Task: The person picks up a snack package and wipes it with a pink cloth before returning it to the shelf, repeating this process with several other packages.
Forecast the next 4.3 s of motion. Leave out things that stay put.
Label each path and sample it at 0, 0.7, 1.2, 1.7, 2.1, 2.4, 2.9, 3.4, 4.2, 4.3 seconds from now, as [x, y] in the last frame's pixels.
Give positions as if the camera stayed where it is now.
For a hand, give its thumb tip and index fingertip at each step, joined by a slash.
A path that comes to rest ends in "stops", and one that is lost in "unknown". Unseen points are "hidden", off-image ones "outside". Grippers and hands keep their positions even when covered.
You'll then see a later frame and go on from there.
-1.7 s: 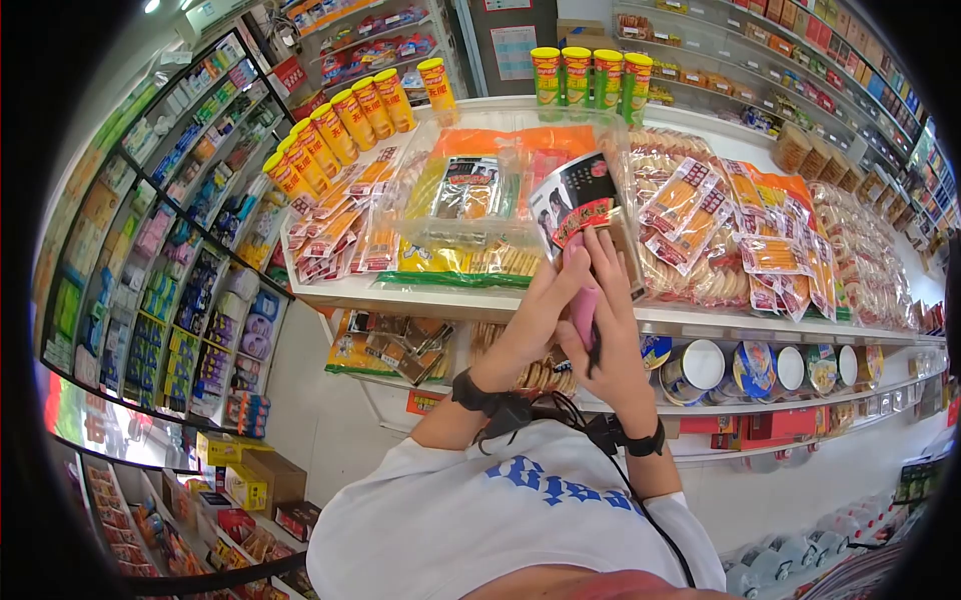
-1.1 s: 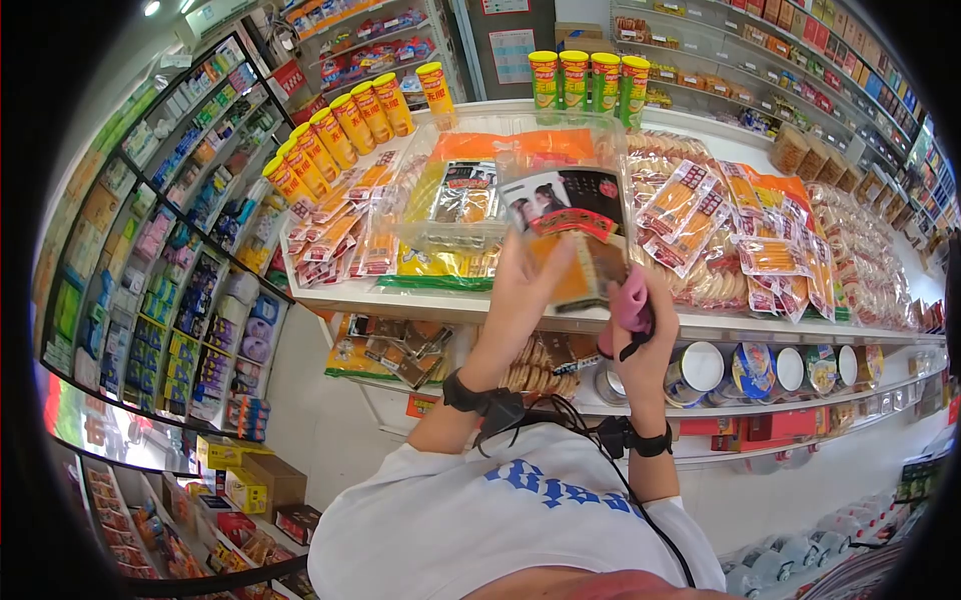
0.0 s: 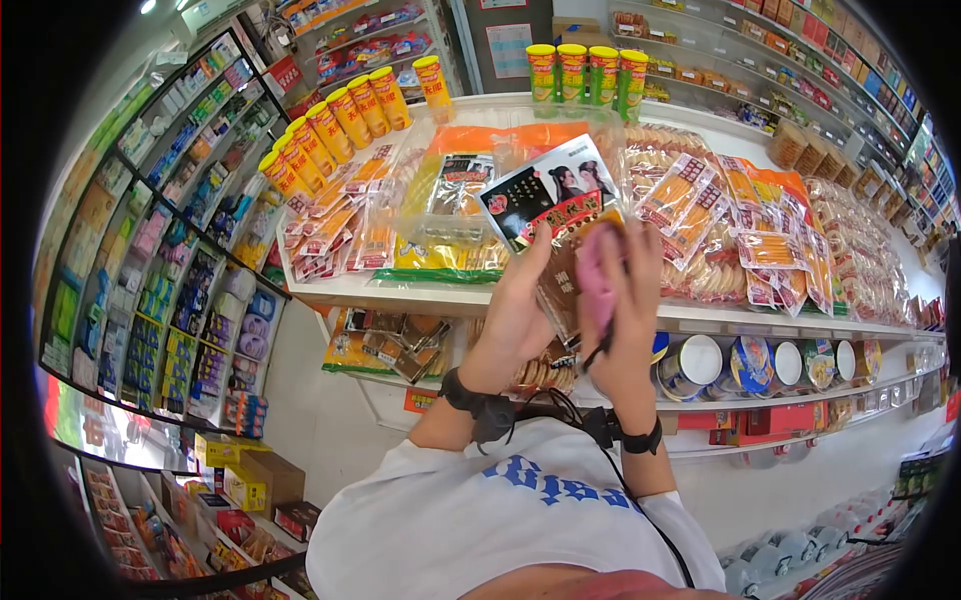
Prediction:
pink cloth with black trim: [596, 285] [640, 302] [645, 311] [642, 305] [625, 313] [649, 325] [637, 313] [670, 295] [659, 282] [626, 292]
black and orange snack packet: [562, 237] [512, 296] [453, 360] [405, 335] stops
black and orange snack packet: [463, 184] [463, 184] [463, 184] [463, 184] [463, 184] [466, 183] [463, 171] [471, 134] [552, 259] [570, 264]
left hand: [538, 224]/[585, 218] [536, 340]/[541, 314] [455, 366]/[454, 360] [425, 346]/[429, 352] [456, 175]/[465, 182] [468, 192]/[453, 192] [459, 175]/[441, 161] [463, 140]/[464, 126] [547, 264]/[548, 234] [545, 254]/[566, 234]
right hand: [596, 295]/[607, 237] [629, 300]/[640, 291] [636, 291]/[636, 280] [633, 291]/[628, 283] [619, 314]/[627, 285] [650, 328]/[661, 297] [635, 321]/[648, 289] [674, 297]/[674, 285] [635, 290]/[629, 298] [605, 298]/[616, 279]

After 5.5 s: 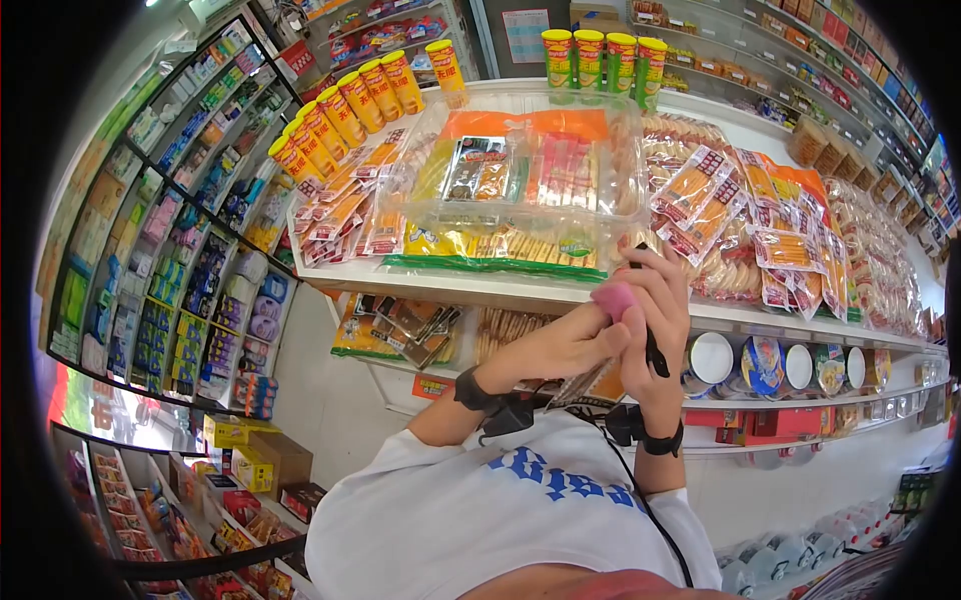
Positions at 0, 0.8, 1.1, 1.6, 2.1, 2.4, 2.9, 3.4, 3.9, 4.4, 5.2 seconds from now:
pink cloth with black trim: [620, 304] [644, 280] [667, 298] [641, 266] [670, 284] [610, 303] [648, 278] [628, 302] [599, 293] [632, 304] [645, 307]
black and orange snack packet: [604, 342] [572, 246] [630, 217] [599, 268] [567, 249] [640, 282] [634, 297] [598, 258] [637, 254] [547, 250] [403, 319]
left hand: [631, 327]/[639, 310] [511, 197]/[562, 190] [569, 223]/[563, 179] [587, 260]/[613, 236] [543, 225]/[556, 204] [622, 340]/[629, 256] [631, 327]/[647, 287] [594, 244]/[571, 194] [600, 282]/[605, 243] [522, 262]/[529, 232] [391, 322]/[391, 320]
right hand: [629, 305]/[619, 286] [614, 278]/[619, 257] [640, 291]/[660, 250] [631, 282]/[663, 228] [664, 278]/[673, 258] [625, 314]/[637, 249] [660, 277]/[660, 237] [614, 298]/[620, 273] [585, 311]/[605, 246] [623, 292]/[647, 257] [665, 287]/[647, 261]

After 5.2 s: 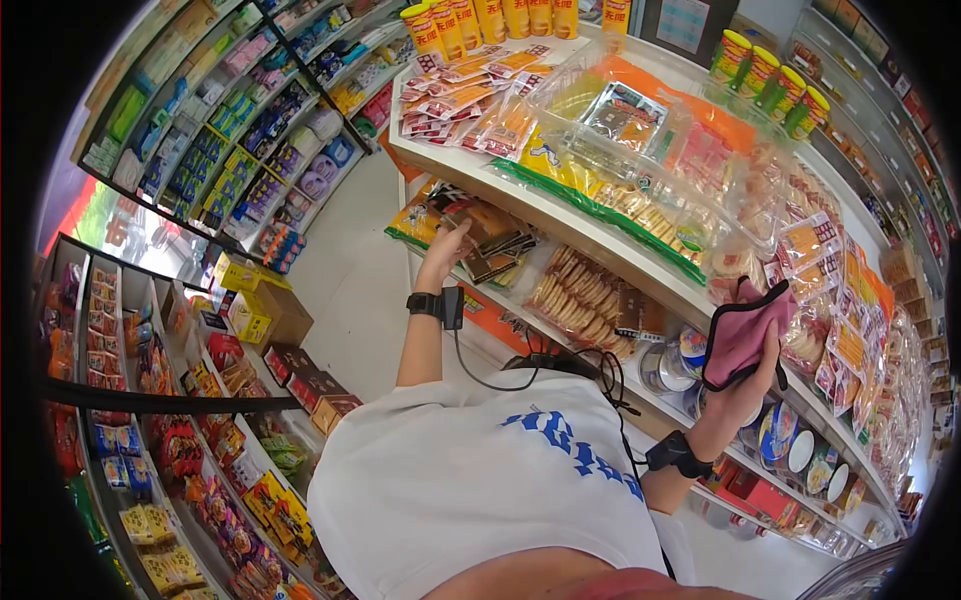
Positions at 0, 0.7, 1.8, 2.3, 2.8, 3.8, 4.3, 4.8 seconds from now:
pink cloth with black trim: [746, 333] [761, 345] [763, 365] [763, 367] [764, 369] [731, 312] [712, 290] [723, 312]
black and orange snack packet: [622, 118] [622, 118] [639, 116] [640, 116] [636, 109] [726, 260] [731, 270] [752, 291]
left hand: [469, 225]/[468, 224] [661, 85]/[661, 102] [645, 128]/[634, 119] [645, 128]/[636, 116] [629, 104]/[620, 99] [711, 255]/[719, 211] [712, 217]/[726, 219] [733, 247]/[740, 290]
right hand: [775, 326]/[765, 293] [777, 344]/[777, 319] [778, 367]/[781, 344] [778, 366]/[781, 345] [779, 370]/[783, 346] [712, 306]/[714, 287] [721, 301]/[758, 254] [708, 311]/[758, 259]

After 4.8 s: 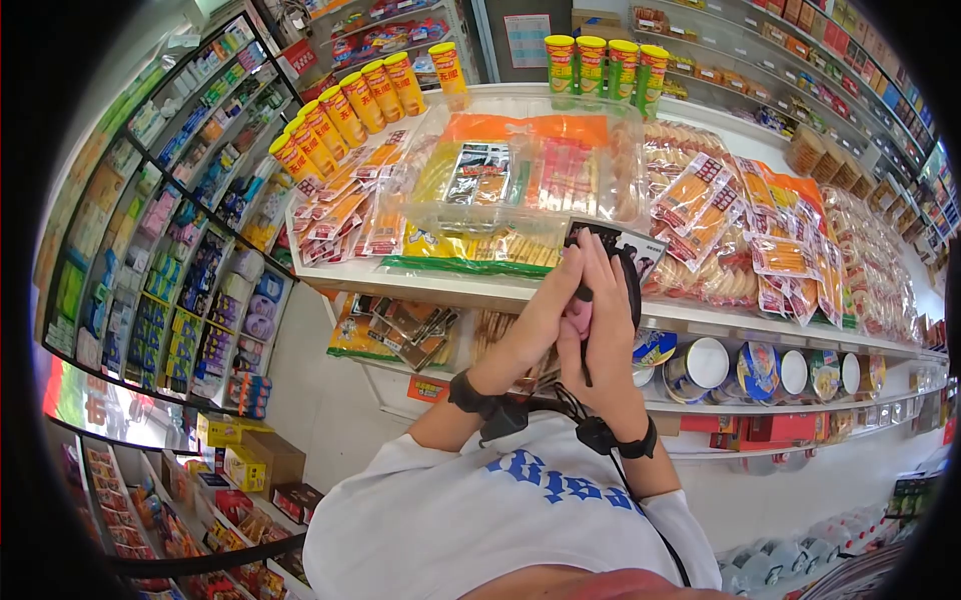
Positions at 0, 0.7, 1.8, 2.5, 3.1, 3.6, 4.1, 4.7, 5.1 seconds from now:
pink cloth with black trim: [583, 312] [629, 284] [597, 304] [645, 297] [641, 290] [622, 308] [619, 311] [681, 300] [667, 300]
black and orange snack packet: [608, 277] [601, 306] [630, 241] [587, 244] [610, 250] [541, 272] [454, 356] [409, 325] [409, 325]
left hand: [568, 250]/[601, 282] [589, 259]/[615, 258] [586, 274]/[610, 262] [568, 230]/[584, 234] [599, 275]/[617, 260] [553, 317]/[557, 282] [452, 372]/[459, 359] [431, 333]/[438, 345] [483, 142]/[486, 152]
right hand: [572, 317]/[590, 249] [615, 279]/[657, 229] [590, 304]/[618, 237] [632, 288]/[639, 270] [645, 289]/[695, 238] [596, 310]/[599, 311] [633, 285]/[623, 263] [717, 296]/[706, 277] [687, 298]/[683, 276]

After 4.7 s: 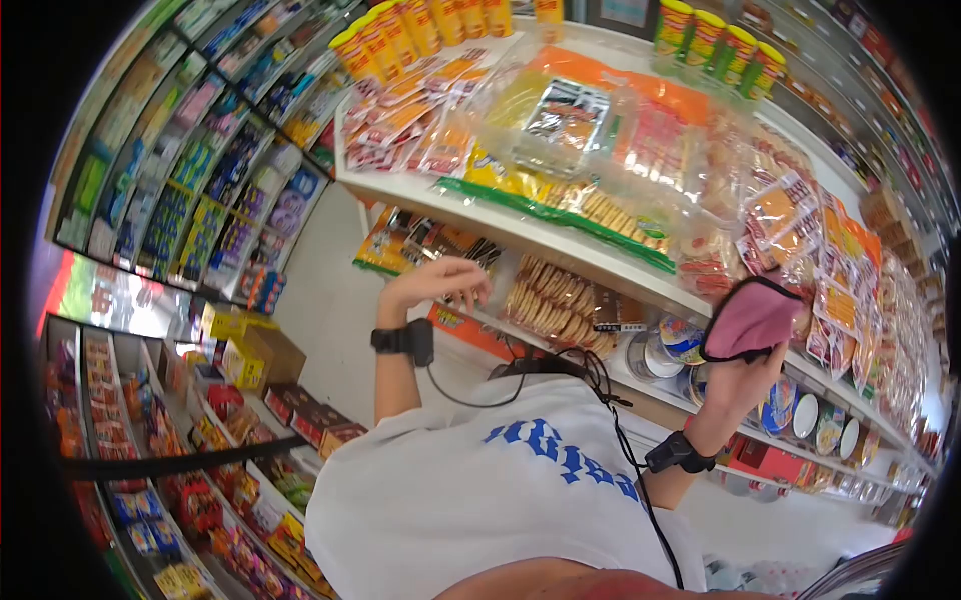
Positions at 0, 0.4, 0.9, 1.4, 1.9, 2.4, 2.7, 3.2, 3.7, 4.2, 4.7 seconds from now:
pink cloth with black trim: [749, 319] [744, 319] [765, 341] [749, 322] [694, 316] [701, 312] [684, 317] [625, 311] [762, 327] [742, 292] [713, 315]
black and orange snack packet: [563, 123] [563, 123] [574, 113] [567, 50] [653, 218] [698, 260] [700, 278] [684, 200] [724, 258] [696, 297] [725, 306]
left hand: [481, 275]/[484, 288] [605, 85]/[600, 96] [580, 129]/[571, 106] [568, 45]/[556, 23] [660, 241]/[658, 186] [692, 295]/[707, 233] [672, 337]/[699, 300] [644, 203]/[690, 197] [691, 229]/[686, 173] [695, 260]/[732, 261] [711, 326]/[718, 309]
right hand: [785, 331]/[778, 305] [765, 327]/[763, 300] [783, 354]/[782, 327] [787, 338]/[769, 304] [666, 296]/[681, 256] [698, 303]/[761, 251] [676, 320]/[687, 269] [606, 342]/[636, 261] [726, 295]/[768, 275] [712, 295]/[761, 239] [708, 314]/[741, 247]

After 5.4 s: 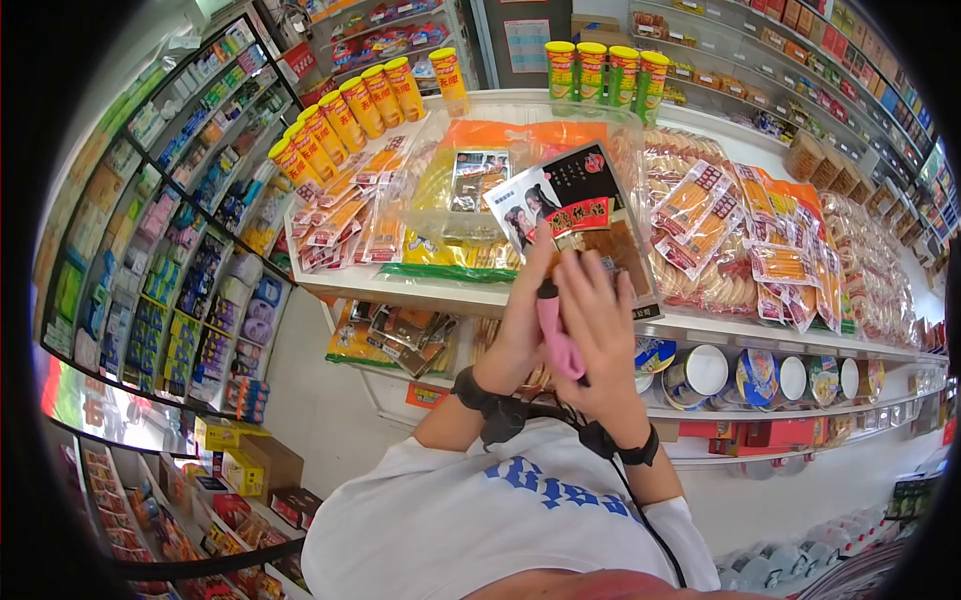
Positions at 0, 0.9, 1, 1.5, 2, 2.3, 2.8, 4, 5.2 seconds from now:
pink cloth with black trim: [560, 333] [591, 335] [578, 334] [675, 301] [630, 323] [689, 325] [668, 313] [702, 330] [628, 302]
black and orange snack packet: [578, 240] [550, 237] [548, 239] [585, 287] [553, 266] [432, 291] [407, 332] [428, 340] [428, 340]
black and orange snack packet: [479, 178] [479, 178] [479, 178] [479, 178] [479, 178] [479, 178] [479, 178] [482, 178] [574, 252]
left hand: [539, 241]/[577, 227] [581, 261]/[598, 249] [553, 244]/[590, 237] [619, 316]/[618, 274] [558, 325]/[561, 292] [422, 328]/[426, 310] [404, 338]/[405, 336] [498, 186]/[485, 174] [552, 294]/[551, 239]
right hand: [562, 334]/[574, 267] [584, 329]/[594, 267] [574, 335]/[589, 266] [650, 296]/[653, 270] [600, 327]/[609, 327] [682, 305]/[676, 295] [685, 301]/[693, 282] [716, 330]/[721, 308] [650, 302]/[640, 266]

